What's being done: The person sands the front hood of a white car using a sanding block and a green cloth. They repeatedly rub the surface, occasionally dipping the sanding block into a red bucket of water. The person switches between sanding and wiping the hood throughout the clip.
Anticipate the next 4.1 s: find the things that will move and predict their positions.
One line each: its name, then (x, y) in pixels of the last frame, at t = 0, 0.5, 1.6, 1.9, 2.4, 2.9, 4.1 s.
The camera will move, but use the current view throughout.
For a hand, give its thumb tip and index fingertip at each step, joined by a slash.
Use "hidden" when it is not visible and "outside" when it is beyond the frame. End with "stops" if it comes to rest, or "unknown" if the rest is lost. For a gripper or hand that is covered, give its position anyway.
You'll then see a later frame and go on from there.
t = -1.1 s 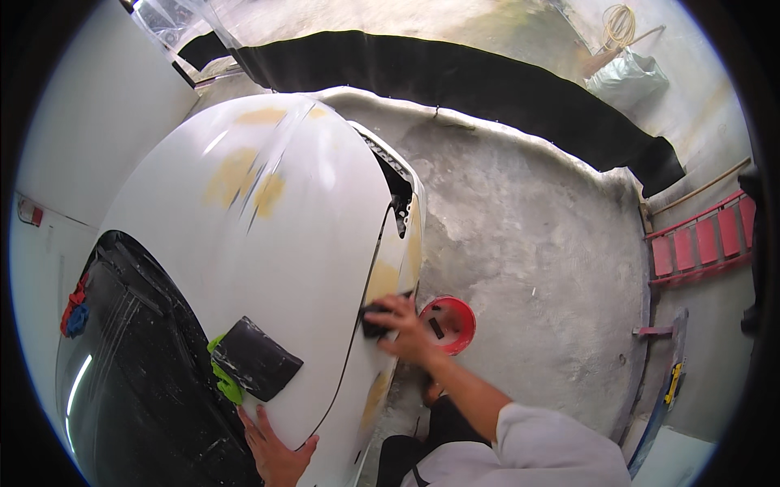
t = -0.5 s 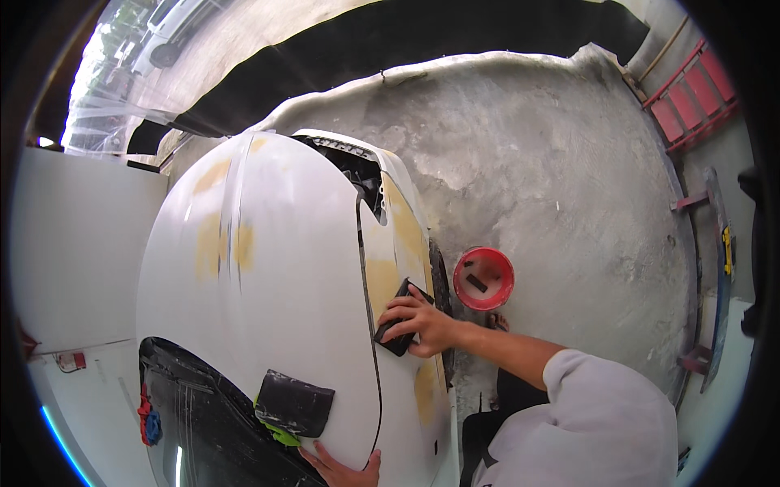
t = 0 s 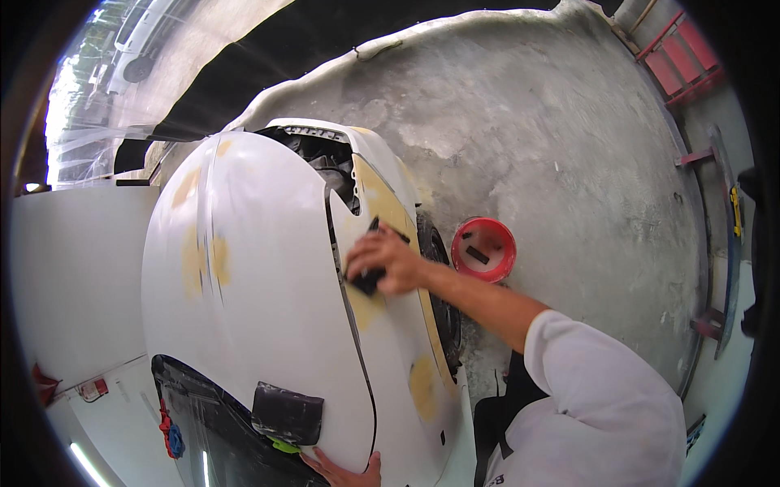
black sanding block: (374, 258) (380, 273) (382, 297) (373, 265) (364, 229) (371, 240) (369, 226)
right hand: (388, 298)/(360, 295) (391, 303)/(365, 300) (393, 310)/(365, 294) (382, 288)/(361, 262) (371, 238)/(353, 213) (359, 237)/(358, 208) (364, 253)/(370, 223)

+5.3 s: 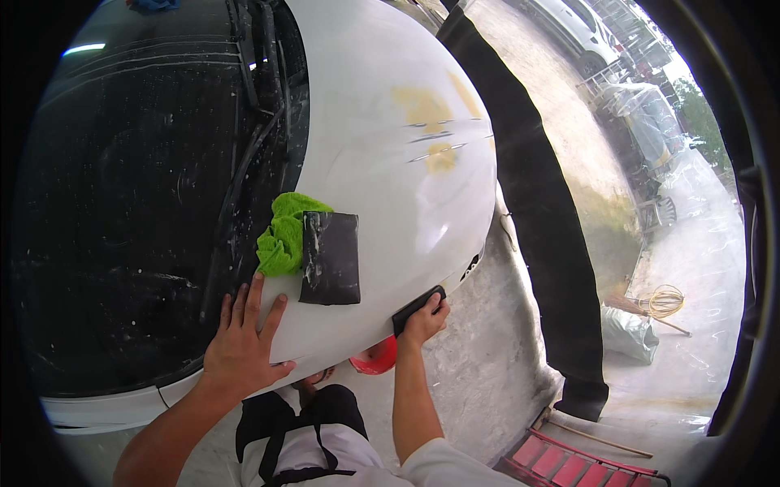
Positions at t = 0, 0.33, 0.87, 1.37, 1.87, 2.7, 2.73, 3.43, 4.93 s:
black sanding block: (418, 310) (424, 304) (423, 307) (405, 320) (431, 302) (442, 298) (435, 301) (443, 298) (450, 290)
left hand: (288, 367)/(277, 296) (287, 369)/(276, 297) (279, 366)/(268, 293) (271, 361)/(261, 287) (259, 357)/(265, 286) (240, 356)/(253, 281) (239, 356)/(249, 279) (244, 352)/(255, 277) (265, 367)/(258, 294)
right hand: (446, 284)/(449, 289) (448, 283)/(450, 286) (421, 300)/(434, 292) (404, 298)/(424, 293) (393, 320)/(413, 298) (394, 322)/(412, 302) (395, 321)/(413, 301) (403, 314)/(424, 295) (427, 291)/(450, 277)

